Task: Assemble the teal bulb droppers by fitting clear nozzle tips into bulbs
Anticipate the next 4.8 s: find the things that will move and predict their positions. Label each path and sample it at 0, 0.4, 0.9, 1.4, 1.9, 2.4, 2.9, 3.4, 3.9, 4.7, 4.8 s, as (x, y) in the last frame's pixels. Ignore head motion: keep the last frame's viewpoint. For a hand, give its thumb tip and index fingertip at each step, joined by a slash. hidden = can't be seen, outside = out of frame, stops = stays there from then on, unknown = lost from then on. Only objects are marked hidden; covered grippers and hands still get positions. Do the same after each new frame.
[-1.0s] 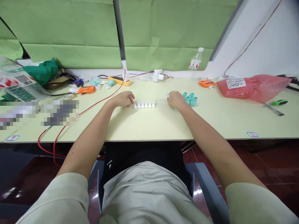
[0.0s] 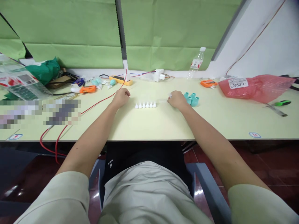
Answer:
teal rubber bulb: hidden hidden hidden (160, 104) (159, 106) (160, 101) (164, 99) (164, 100) (164, 101) (165, 99) (166, 99)
left hand: (126, 100)/(130, 97) (126, 100)/(130, 97) (126, 100)/(130, 97) (149, 98)/(150, 94) (156, 101)/(153, 99) (155, 102)/(152, 102) (155, 104)/(153, 105) (153, 106)/(154, 108) (152, 107)/(152, 108) (153, 105)/(155, 106) (153, 104)/(155, 106)

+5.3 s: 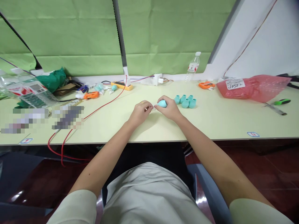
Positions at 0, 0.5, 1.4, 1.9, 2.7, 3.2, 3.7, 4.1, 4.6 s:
teal rubber bulb: (162, 103) (161, 106) (165, 102) (177, 98) (171, 112) (166, 106) (172, 97) stops
white nozzle tip: hidden hidden hidden hidden (165, 105) (160, 102) (143, 103) (135, 104) (136, 107)
left hand: (152, 108)/(153, 110) (151, 112)/(151, 113) (149, 107)/(149, 107) (163, 116)/(162, 118) (167, 106)/(166, 102) (163, 98)/(157, 101) unknown
right hand: (155, 107)/(159, 104) (155, 109)/(157, 107) (159, 105)/(162, 103) (174, 104)/(177, 101) (165, 108)/(161, 99) (164, 107)/(163, 110) (170, 99)/(167, 96) stops

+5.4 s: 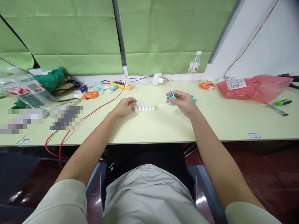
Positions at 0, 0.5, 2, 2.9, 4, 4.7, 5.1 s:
teal rubber bulb: (172, 99) (185, 93) (179, 104) stops
left hand: (135, 104)/(137, 103) (129, 99)/(131, 101) (131, 99)/(131, 103) stops
right hand: (169, 100)/(167, 96) (180, 95)/(181, 91) (181, 103)/(181, 102) (165, 115)/(165, 118) (170, 101)/(169, 104) stops

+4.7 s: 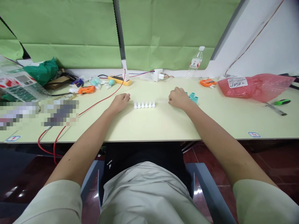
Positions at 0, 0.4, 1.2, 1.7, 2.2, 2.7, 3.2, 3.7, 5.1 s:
left hand: (129, 94)/(130, 100) (129, 94)/(130, 100) (130, 93)/(130, 100) (128, 98)/(129, 101) (131, 97)/(129, 97) (130, 96)/(129, 98) (129, 96)/(129, 97) (130, 97)/(130, 98) (131, 90)/(132, 90)
right hand: (171, 100)/(171, 101) (170, 99)/(169, 100) (168, 100)/(168, 100) (156, 111)/(158, 113) (122, 141)/(127, 140) (123, 138)/(128, 137) (125, 133)/(129, 134) (126, 129)/(130, 130) (163, 86)/(163, 91)

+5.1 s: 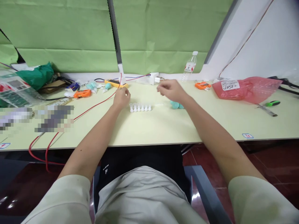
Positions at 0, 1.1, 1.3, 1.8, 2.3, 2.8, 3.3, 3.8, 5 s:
white nozzle tip: (150, 108) hidden hidden hidden (153, 111) (154, 114) stops
white nozzle tip: (146, 108) (146, 108) (146, 108) (146, 108) (147, 107) (148, 105) (149, 104) (153, 100) (151, 104)
small clear plastic insert: hidden hidden hidden hidden hidden hidden hidden (161, 102) (152, 101)
left hand: (127, 94)/(129, 94) (149, 109)/(151, 105) (149, 109)/(151, 107) (150, 109)/(152, 107) (152, 109)/(152, 110) (152, 103)/(153, 103) (150, 104)/(152, 104) (152, 98)/(152, 100) (152, 98)/(149, 102)
right hand: (158, 90)/(159, 95) (167, 103)/(162, 103) (168, 103)/(162, 104) (165, 103)/(162, 104) (165, 103)/(161, 104) (165, 103)/(161, 102) (167, 103)/(164, 104) (166, 105)/(165, 106) (154, 102)/(153, 103)

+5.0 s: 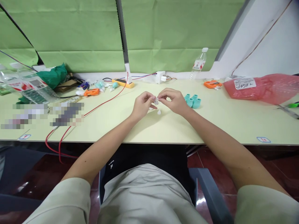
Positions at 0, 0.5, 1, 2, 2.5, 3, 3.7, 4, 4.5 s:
white nozzle tip: (156, 101) (156, 102) (156, 102) (155, 104) (156, 100) (158, 101) (158, 102) (159, 102) (163, 105)
left hand: (157, 96)/(154, 99) (157, 98)/(154, 100) (157, 98)/(155, 101) (157, 99)/(155, 101) (157, 97)/(156, 99) (158, 99)/(158, 101) (160, 100)/(159, 102) stops
right hand: (159, 99)/(159, 101) (159, 100)/(159, 102) (159, 100)/(159, 101) (159, 101)/(159, 102) (156, 102)/(156, 103) (156, 102)/(156, 103) (158, 102)/(159, 108) (159, 101)/(160, 107) (164, 89)/(161, 109)

